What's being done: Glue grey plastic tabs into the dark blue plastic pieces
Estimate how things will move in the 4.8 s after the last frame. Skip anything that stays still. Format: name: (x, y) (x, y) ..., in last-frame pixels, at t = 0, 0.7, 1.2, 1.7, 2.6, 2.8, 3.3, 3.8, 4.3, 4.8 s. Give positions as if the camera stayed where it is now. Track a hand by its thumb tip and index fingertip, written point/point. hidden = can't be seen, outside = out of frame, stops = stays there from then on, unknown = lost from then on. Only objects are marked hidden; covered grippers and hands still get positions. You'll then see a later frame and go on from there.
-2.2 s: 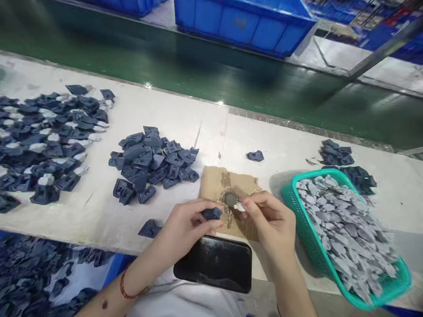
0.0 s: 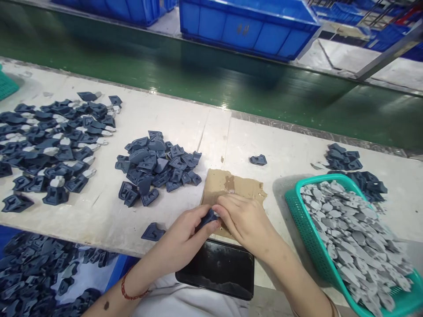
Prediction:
dark blue plastic piece: (208, 217) hidden hidden hidden hidden (66, 218) stops
grey plastic tab: hidden hidden hidden (85, 191) (82, 202) stops
dark blue plastic piece: hidden hidden hidden hidden (108, 173) (151, 202) (211, 215) (214, 215) (211, 215) (209, 213)
grey plastic tab: hidden hidden (326, 203) (304, 234) (272, 222) (265, 221) (265, 213) (259, 204) (235, 205) (235, 205)
left hand: (220, 217)/(215, 229) (168, 229)/(183, 222) (139, 232)/(145, 229) (93, 191)/(82, 185) (121, 182)/(103, 169) (162, 205)/(156, 190) (216, 218)/(209, 213) (215, 218)/(218, 212) (215, 217)/(216, 211) (213, 216)/(218, 211)
right hand: (213, 204)/(219, 220) (309, 208)/(308, 202) (320, 206)/(323, 196) (294, 229)/(298, 222) (263, 221)/(271, 215) (258, 223)/(257, 214) (268, 210)/(258, 206) (259, 205)/(256, 202) (240, 210)/(235, 205) (240, 210)/(237, 206)

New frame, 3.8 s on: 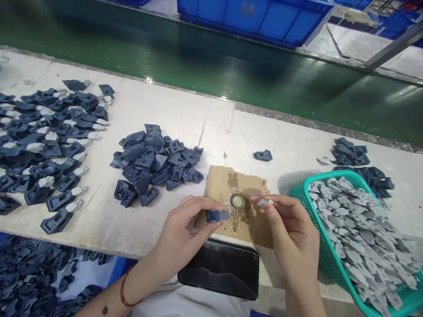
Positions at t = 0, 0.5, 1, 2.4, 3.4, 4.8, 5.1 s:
dark blue plastic piece: (217, 216) (214, 215) (212, 214) (214, 216) (215, 216) (75, 215) (76, 214)
grey plastic tab: (265, 203) (239, 204) (239, 204) (226, 214) (226, 213) (99, 206) (99, 206)
left hand: (219, 219)/(222, 213) (219, 218)/(220, 211) (216, 217)/(221, 211) (220, 219)/(227, 216) (221, 217)/(224, 225) (93, 212)/(99, 194) (134, 207)/(136, 189)
right hand: (265, 204)/(262, 201) (245, 209)/(239, 205) (245, 209)/(241, 206) (232, 214)/(226, 217) (226, 204)/(231, 223) (331, 222)/(347, 220) (281, 223)/(284, 212)

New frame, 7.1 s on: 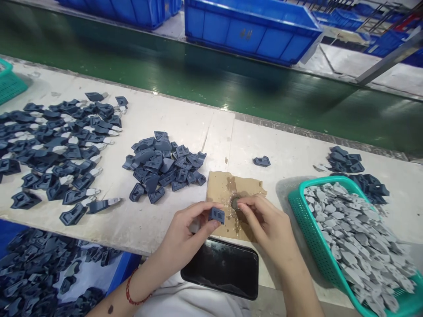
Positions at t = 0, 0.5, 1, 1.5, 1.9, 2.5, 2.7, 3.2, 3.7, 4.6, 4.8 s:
dark blue plastic piece: (217, 215) (213, 215) (210, 216) (213, 217) (212, 221) (209, 237) (205, 241) (138, 219) (98, 204) (81, 207) (81, 207)
grey plastic tab: (239, 205) (251, 204) (235, 219) (227, 220) (224, 224) (224, 232) (219, 236) (154, 209) (113, 192) hidden hidden
grey plastic tab: hidden hidden hidden hidden hidden hidden hidden hidden hidden (286, 224) (276, 221)
left hand: (218, 219)/(223, 210) (220, 221)/(216, 209) (221, 222)/(214, 214) (223, 224)/(217, 215) (224, 226)/(215, 218) (219, 242)/(219, 245) (216, 244)/(213, 253) (150, 219)/(159, 207) (113, 198)/(116, 189) (144, 160)/(145, 154) (138, 159)/(138, 159)
right hand: (244, 206)/(240, 209) (255, 204)/(248, 201) (241, 217)/(237, 218) (231, 221)/(230, 225) (228, 224)/(226, 232) (227, 229)/(226, 242) (224, 235)/(227, 256) (290, 212)/(278, 213) (313, 197)/(312, 191) (294, 217)/(278, 212) (282, 219)/(269, 209)

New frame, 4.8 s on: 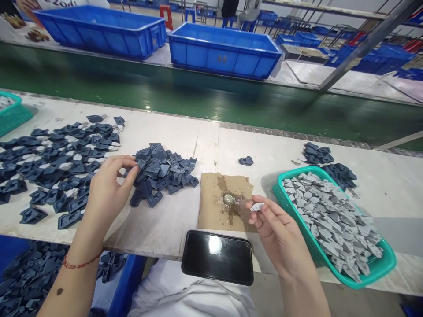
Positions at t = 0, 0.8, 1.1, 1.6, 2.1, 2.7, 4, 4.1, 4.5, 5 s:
dark blue plastic piece: (137, 166) (204, 203) (204, 204) (205, 206) (208, 211) (208, 212) (163, 202) (126, 196) (84, 198) (62, 211)
grey plastic tab: (257, 207) (233, 198) (231, 198) (235, 199) (223, 209) (220, 209) (173, 202) (137, 194) (99, 191) hidden
left hand: (137, 167)/(137, 168) (209, 211)/(210, 205) (210, 212)/(209, 204) (211, 214)/(213, 208) (216, 218)/(215, 214) (216, 218)/(214, 213) (168, 209)/(170, 200) (136, 202)/(133, 189) (100, 196)/(95, 189) (136, 161)/(135, 149)
right hand: (260, 204)/(252, 199) (235, 195)/(235, 203) (233, 197)/(232, 204) (237, 194)/(237, 203) (225, 201)/(227, 212) (221, 203)/(221, 213) (290, 189)/(290, 190) (294, 193)/(297, 194) (296, 196)/(295, 199) (299, 190)/(295, 193)

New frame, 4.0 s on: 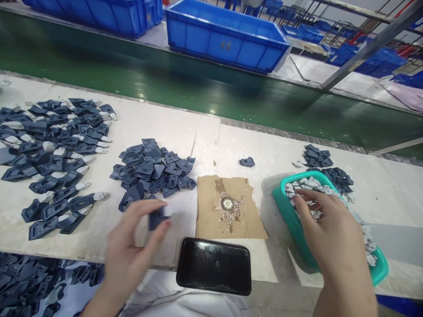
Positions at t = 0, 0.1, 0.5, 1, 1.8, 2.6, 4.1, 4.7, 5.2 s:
dark blue plastic piece: (157, 217) (110, 210) (58, 207) (27, 226) hidden hidden hidden hidden hidden
grey plastic tab: (168, 210) (126, 201) (80, 195) hidden hidden hidden hidden hidden hidden
dark blue plastic piece: hidden hidden hidden hidden (193, 215) (204, 221) (205, 227) (201, 230) (201, 232)
grey plastic tab: hidden hidden hidden (305, 217) (239, 205) (228, 205) (216, 221) (213, 223) (213, 225)
left hand: (162, 218)/(165, 209) (124, 211)/(121, 195) (81, 200)/(75, 192) (125, 162)/(124, 146) (199, 223)/(201, 206) (210, 231)/(211, 217) (203, 228)/(212, 220) (203, 229)/(212, 219) (209, 231)/(215, 224)
right hand: (294, 196)/(292, 196) (295, 198)/(297, 198) (296, 201)/(295, 204) (306, 200)/(301, 203) (242, 198)/(246, 212) (230, 203)/(233, 213) (214, 204)/(222, 232) (213, 209)/(219, 234) (213, 210)/(215, 235)

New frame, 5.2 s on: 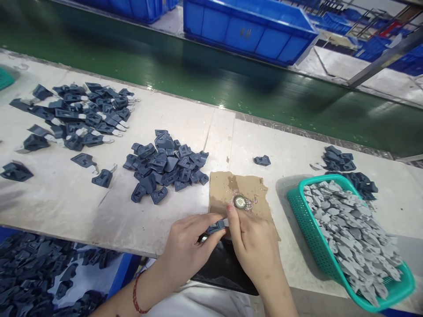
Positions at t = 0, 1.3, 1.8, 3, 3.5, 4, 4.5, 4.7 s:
dark blue plastic piece: (214, 229) hidden (75, 194) hidden hidden hidden hidden hidden
grey plastic tab: (226, 222) hidden (93, 184) hidden hidden hidden hidden hidden
dark blue plastic piece: hidden hidden (164, 144) (211, 212) (212, 208) (219, 216) stops
grey plastic tab: hidden hidden (306, 205) (255, 204) (245, 204) (255, 208) (238, 215) (235, 215)
left hand: (222, 228)/(229, 222) (110, 185)/(117, 172) (167, 146)/(168, 139) (217, 213)/(207, 211) (216, 212)/(223, 201) (224, 220)/(231, 206) (229, 223)/(233, 209) (228, 223)/(233, 209)
right hand: (228, 208)/(227, 232) (302, 189)/(312, 199) (301, 206)/(309, 196) (256, 211)/(255, 205) (249, 211)/(246, 205) (255, 212)/(256, 208) (239, 218)/(240, 215) (239, 219)/(239, 215)

